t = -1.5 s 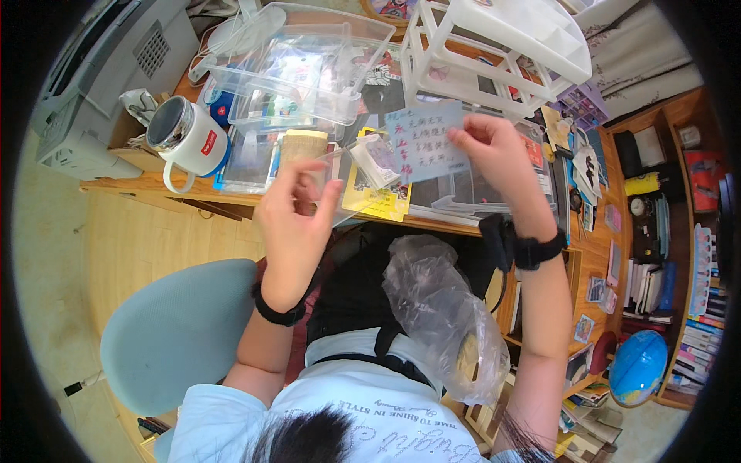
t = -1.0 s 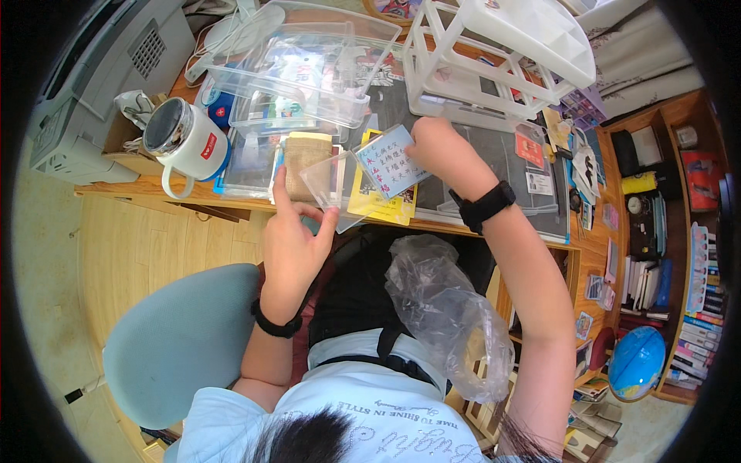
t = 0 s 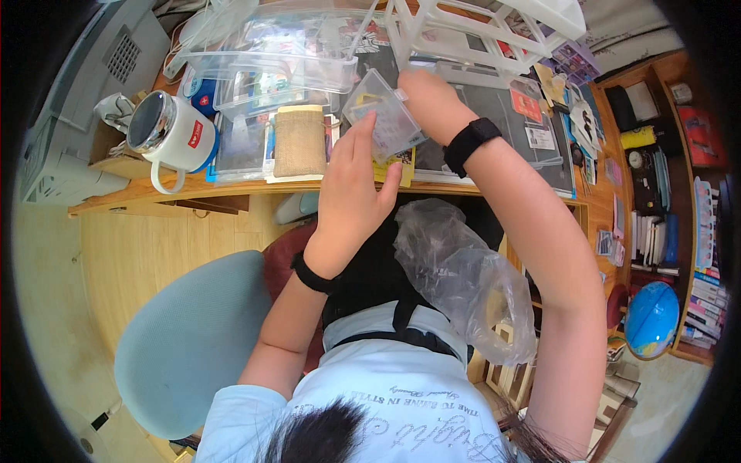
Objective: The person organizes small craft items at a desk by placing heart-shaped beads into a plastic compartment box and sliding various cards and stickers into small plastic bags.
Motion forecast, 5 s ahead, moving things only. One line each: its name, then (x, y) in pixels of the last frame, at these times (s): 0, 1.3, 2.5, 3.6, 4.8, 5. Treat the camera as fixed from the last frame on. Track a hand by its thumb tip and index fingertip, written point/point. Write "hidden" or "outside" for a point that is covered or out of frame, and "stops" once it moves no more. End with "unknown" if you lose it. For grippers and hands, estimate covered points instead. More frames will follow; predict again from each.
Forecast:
light blue card with writing: (390, 130) (384, 123) (406, 122) stops
small clear hinged box: (381, 118) (368, 111) (365, 121) (365, 121) (372, 116) (373, 118)
red illustrated card: (526, 106) (526, 106) (519, 106) (546, 158) (372, 130) (373, 130)
left hand: (392, 164)/(373, 114) (347, 158)/(347, 116) (465, 178)/(479, 171) (516, 178)/(509, 139) (366, 160)/(349, 123) (366, 160)/(348, 125)
right hand: (401, 101)/(405, 94) (408, 142)/(394, 131) (520, 116)/(521, 98) (551, 161)/(548, 146) (382, 105)/(383, 96) (385, 106)/(382, 100)

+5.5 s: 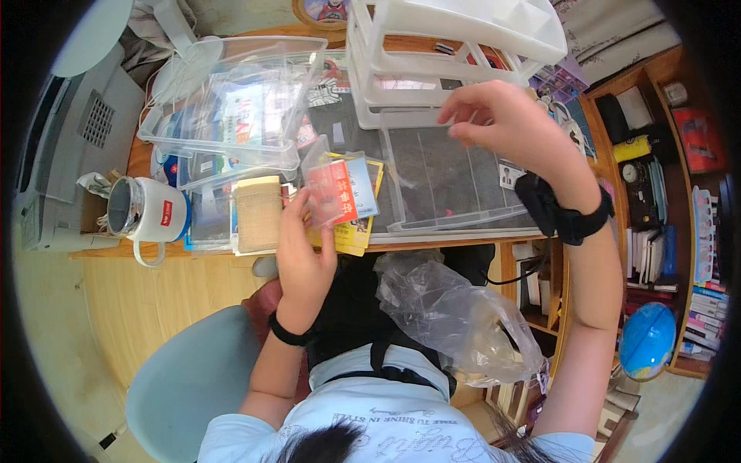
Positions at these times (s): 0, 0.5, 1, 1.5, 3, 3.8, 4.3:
noodle bowl picture card: (502, 140) (498, 140) (494, 140) (515, 117) (353, 237) hidden hidden
pink card sleeve: (501, 140) (497, 140) (493, 140) (513, 117) (358, 239) (395, 265) (396, 307)
clear card sleeve: hidden hidden (494, 140) (515, 117) (351, 243) hidden hidden
left hand: (322, 223)/(307, 193) (313, 233)/(293, 197) (309, 239)/(293, 215) (332, 238)/(318, 216) (267, 236)/(364, 205) (411, 310)/(400, 232) (397, 356)/(421, 282)
right hand: (457, 131)/(449, 122) (424, 128)/(428, 115) (501, 150)/(507, 130) (527, 116)/(523, 120) (439, 252)/(444, 248) (450, 298)/(447, 297) (436, 296)/(438, 292)

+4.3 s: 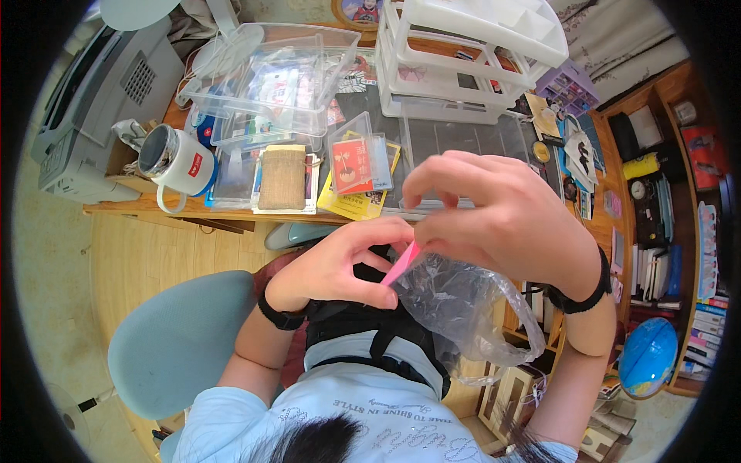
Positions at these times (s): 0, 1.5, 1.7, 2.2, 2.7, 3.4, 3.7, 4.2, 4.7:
noodle bowl picture card: hidden (499, 145) (522, 150) (476, 215) (442, 208) (419, 186) (428, 284) (449, 193) (398, 168)
pink card sleeve: (401, 264) (409, 202) (443, 171) (444, 154) stops
clear card sleeve: hidden (499, 145) (522, 150) (478, 213) (444, 205) (417, 185) (334, 165) (320, 161) (265, 202)
left hand: (397, 308)/(426, 242) (397, 201)/(420, 180) (443, 189)/(454, 164) (435, 178)/(493, 211) (381, 174)/(485, 204) (375, 165)/(453, 164) (267, 163)/(368, 130) (253, 178)/(363, 133) (196, 192)/(272, 133)
right hand: (438, 241)/(440, 231) (534, 120)/(526, 122) (555, 133)/(547, 132) (507, 177)/(500, 180) (516, 166)/(503, 159) (468, 231)/(470, 217) (498, 320)/(495, 337) (488, 234)/(474, 227) (414, 207)/(409, 192)

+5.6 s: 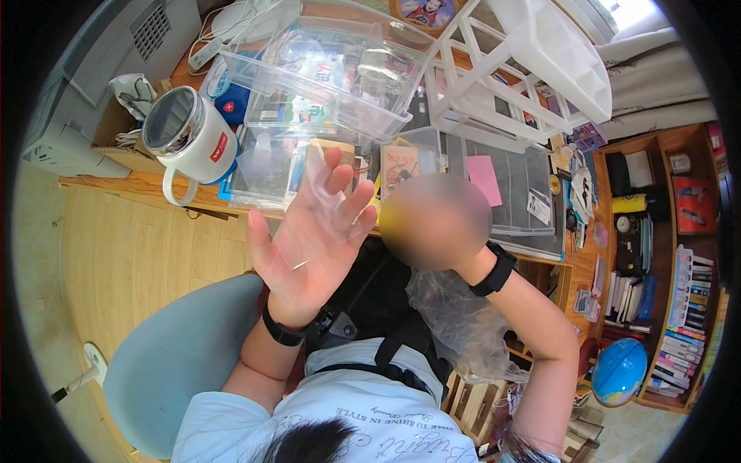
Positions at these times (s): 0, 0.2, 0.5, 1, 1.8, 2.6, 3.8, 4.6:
pink card sleeve: (483, 181) (483, 181) (483, 181) (483, 181) (467, 177) (516, 155) hidden hidden
clear card sleeve: (318, 211) (330, 238) (399, 254) (568, 214) (465, 174) (509, 151) hidden hidden
crumpled clear plastic bag: (461, 322) (461, 322) (461, 322) (461, 322) (482, 315) (500, 350) (500, 302) (518, 320)
left hand: (224, 215)/(331, 149) (262, 211)/(356, 160) (384, 223)/(444, 236) (479, 347)/(510, 292) (485, 339)/(505, 327) (501, 329)/(527, 313) (511, 317)/(515, 289) (472, 364)/(503, 328)
right hand: (411, 216)/(419, 220) (413, 236)/(421, 224) (463, 245)/(465, 220) (608, 221)/(608, 221) (476, 166)/(481, 163) (529, 152)/(523, 143) (471, 342)/(475, 323) (533, 221)/(541, 202)

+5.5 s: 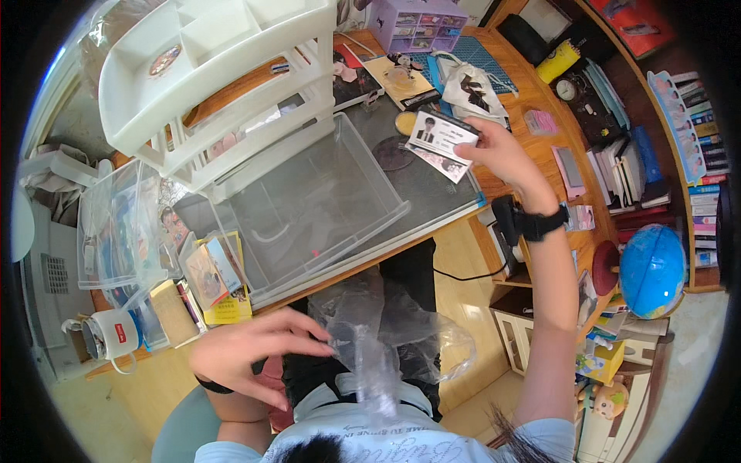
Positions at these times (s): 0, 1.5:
bunch of photo cards: (442, 141) (363, 290)
left hand: (295, 399)/(327, 343) (378, 272)/(375, 248)
right hand: (451, 151)/(448, 134) (389, 238)/(391, 213)

